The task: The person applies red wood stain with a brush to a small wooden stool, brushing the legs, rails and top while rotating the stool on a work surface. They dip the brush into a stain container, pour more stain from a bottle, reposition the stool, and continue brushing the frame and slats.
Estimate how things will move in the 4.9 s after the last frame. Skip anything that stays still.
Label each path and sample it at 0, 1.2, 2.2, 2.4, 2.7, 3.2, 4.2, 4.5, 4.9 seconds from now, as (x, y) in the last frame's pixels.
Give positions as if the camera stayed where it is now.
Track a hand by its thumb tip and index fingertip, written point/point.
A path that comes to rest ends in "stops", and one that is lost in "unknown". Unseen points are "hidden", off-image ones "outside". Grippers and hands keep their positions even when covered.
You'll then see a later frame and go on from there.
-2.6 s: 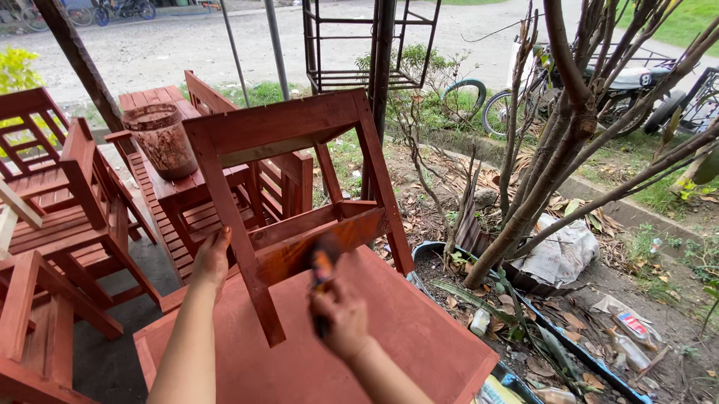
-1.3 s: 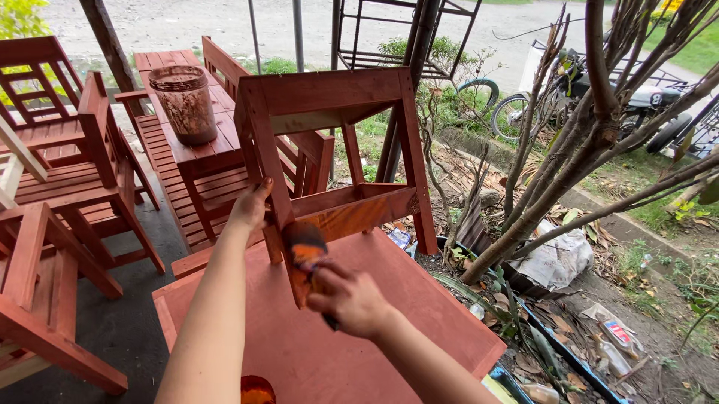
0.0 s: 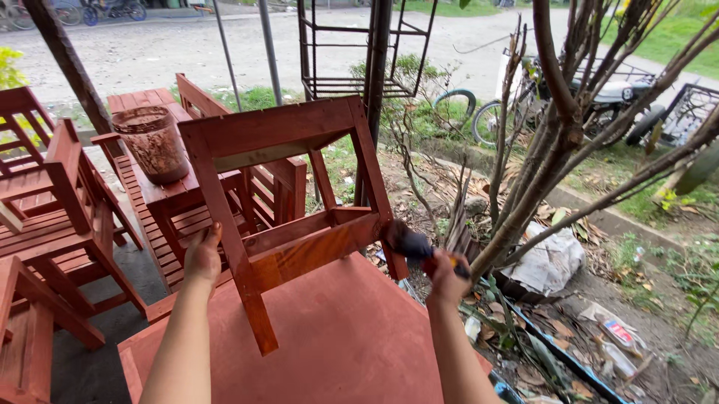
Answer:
small red wooden stool: (292, 200) (301, 209) (331, 260) stops
paintbrush with dark handle: (427, 251) (437, 271) (335, 346) (372, 315) (364, 328) (332, 352) outside outside outside
left hand: (217, 218)/(220, 222) (215, 226)/(217, 238) (258, 350)/(252, 339) (241, 367)/(226, 351) outside outside outside outside outside
right hand: (442, 251)/(445, 253) (436, 266)/(440, 266) (336, 329)/(348, 330) (368, 300)/(378, 298) (359, 327)/(355, 320) (334, 332)/(342, 340) outside outside outside

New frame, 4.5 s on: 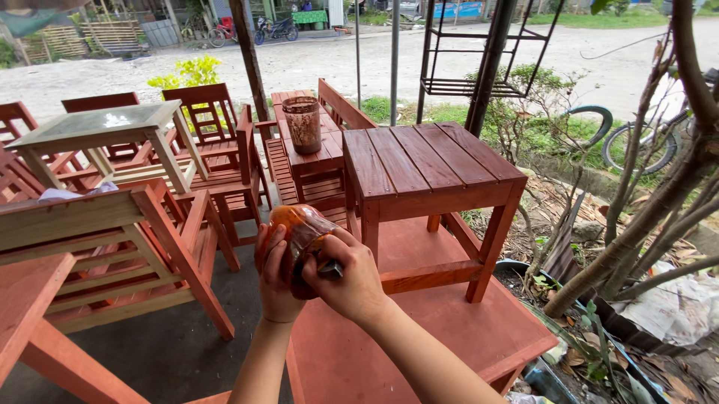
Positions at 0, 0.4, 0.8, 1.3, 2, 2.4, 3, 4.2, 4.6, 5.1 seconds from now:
paintbrush with dark handle: (324, 267) (345, 253) (381, 266) (447, 281) (443, 270) (455, 272) (488, 271) (415, 279) (460, 268) (419, 253)
small plastic cup of orange-red stain: (301, 247) (327, 249) (349, 266) (339, 306) (345, 325) stops
left hand: (314, 258)/(286, 242) (335, 261)/(302, 241) (361, 285)/(325, 252) (360, 323)/(323, 304) (320, 349)/(298, 319) (313, 322)/(292, 298) (320, 305)/(302, 283) (334, 295)/(322, 272) (334, 293)/(324, 273) (321, 292)/(312, 271)
right hand: (308, 261)/(324, 261) (344, 239)/(364, 250) (403, 250)/(406, 258) (465, 282)/(466, 283) (441, 281)/(443, 270) (460, 273)/(467, 275) (479, 276)/(485, 278) (420, 289)/(426, 287) (458, 275)/(461, 271) (439, 255)/(442, 258)

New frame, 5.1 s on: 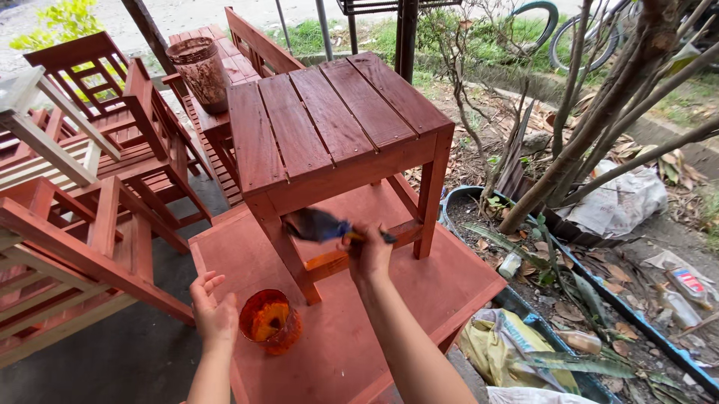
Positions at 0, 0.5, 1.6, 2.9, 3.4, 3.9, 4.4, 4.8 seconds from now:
paintbrush with dark handle: (337, 230) (337, 224) (328, 271) (417, 199) (418, 193) (413, 206) (424, 193) (404, 227)
left hand: (233, 295)/(215, 274) (237, 290)/(220, 267) (245, 286)/(232, 262) (250, 275)/(236, 251) (244, 279)/(229, 256) (251, 274)/(239, 250) (252, 271)/(239, 245) (252, 265)/(240, 242)
right hand: (361, 228)/(364, 231) (357, 227)/(363, 231) (329, 273)/(332, 270) (392, 243)/(394, 238) (409, 235)/(401, 225) (409, 249)/(401, 233) (409, 241)/(406, 237) (408, 237)/(410, 239)

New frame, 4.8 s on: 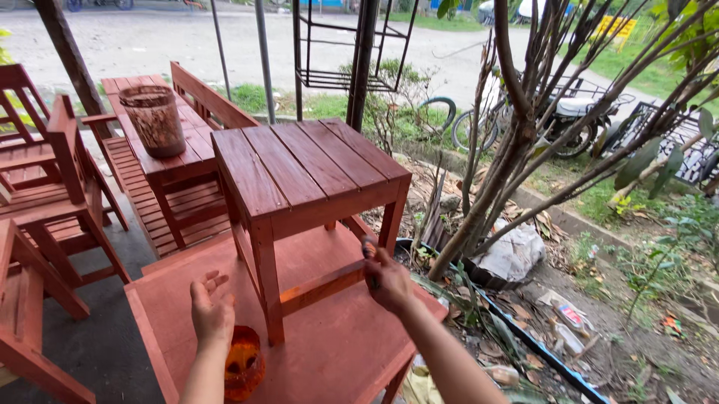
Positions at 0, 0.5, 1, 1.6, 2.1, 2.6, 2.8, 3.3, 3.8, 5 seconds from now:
paintbrush with dark handle: (370, 258) (411, 220) (351, 230) (408, 219) (337, 245) (383, 233) (268, 293) (426, 212) (255, 274) (412, 272)
left hand: (229, 295)/(217, 273) (189, 304)/(176, 282) (202, 297)/(189, 275) (190, 306)/(176, 284) (201, 295)/(188, 275) (194, 302)/(179, 282) (193, 298)/(178, 277) (195, 299)/(179, 276) (188, 294)/(172, 272) (223, 287)/(209, 266)
right hand: (373, 267)/(374, 269) (414, 228)/(418, 234) (361, 251)/(364, 245) (404, 230)/(408, 228) (353, 262)/(356, 261) (378, 252)/(378, 248) (277, 305)/(280, 303) (425, 221)/(427, 220) (274, 285)/(275, 292) (423, 277)/(423, 277)

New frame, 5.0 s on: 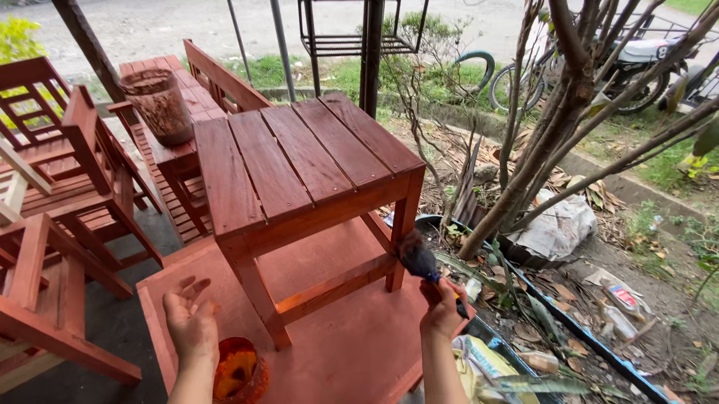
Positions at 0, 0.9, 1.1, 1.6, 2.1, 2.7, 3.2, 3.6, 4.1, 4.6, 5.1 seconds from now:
paintbrush with dark handle: (431, 274) (450, 214) (368, 248) (400, 241) (301, 304) (375, 258) (289, 294) (297, 360) (273, 302) (298, 355) (283, 364)
left hand: (210, 302)/(193, 280) (207, 303)/(191, 280) (190, 308)/(173, 284) (191, 302)/(174, 278) (181, 309)/(164, 287) (174, 315)/(157, 290) (154, 335)/(138, 308) (158, 359)/(145, 332) (152, 366)/(137, 339) (173, 383)/(155, 359) (185, 394)/(164, 367)
right hand: (445, 280)/(445, 281) (455, 225)/(458, 223) (363, 265)/(364, 261) (411, 255)/(414, 252) (306, 320)/(311, 317) (379, 269)/(383, 271) (303, 315)/(305, 310) (301, 359)/(303, 360) (277, 330)/(282, 329) (302, 366)/(307, 364) (287, 383)/(289, 382)

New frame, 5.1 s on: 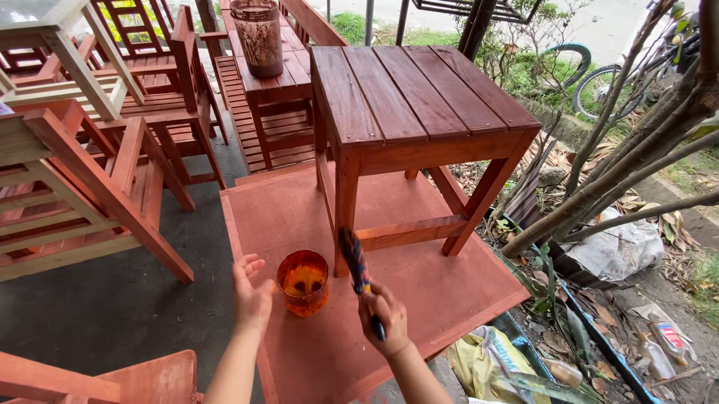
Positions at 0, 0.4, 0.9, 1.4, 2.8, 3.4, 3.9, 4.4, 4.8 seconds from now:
paintbrush with dark handle: (361, 281) (373, 254) (355, 293) (363, 301) (368, 309) (360, 305) (372, 288) (408, 269) (496, 265)
small plastic cup of orange-red stain: (303, 283) (303, 283) (303, 283) (303, 283) (305, 285) (306, 281) (292, 289) (294, 295) (294, 295)
left hand: (270, 284)/(256, 258) (271, 290)/(256, 262) (267, 293)/(253, 267) (258, 291)/(245, 263) (315, 312)/(273, 268) (323, 302)/(280, 263) (298, 307)/(259, 268) (292, 301)/(256, 270) (282, 298)/(252, 273)
right hand: (361, 297)/(365, 296) (373, 274)/(378, 274) (354, 309)/(360, 307) (372, 299)/(374, 300) (375, 312)/(377, 312) (366, 302)/(371, 303) (383, 300)/(388, 297) (419, 281)/(422, 278) (488, 271)/(493, 275)

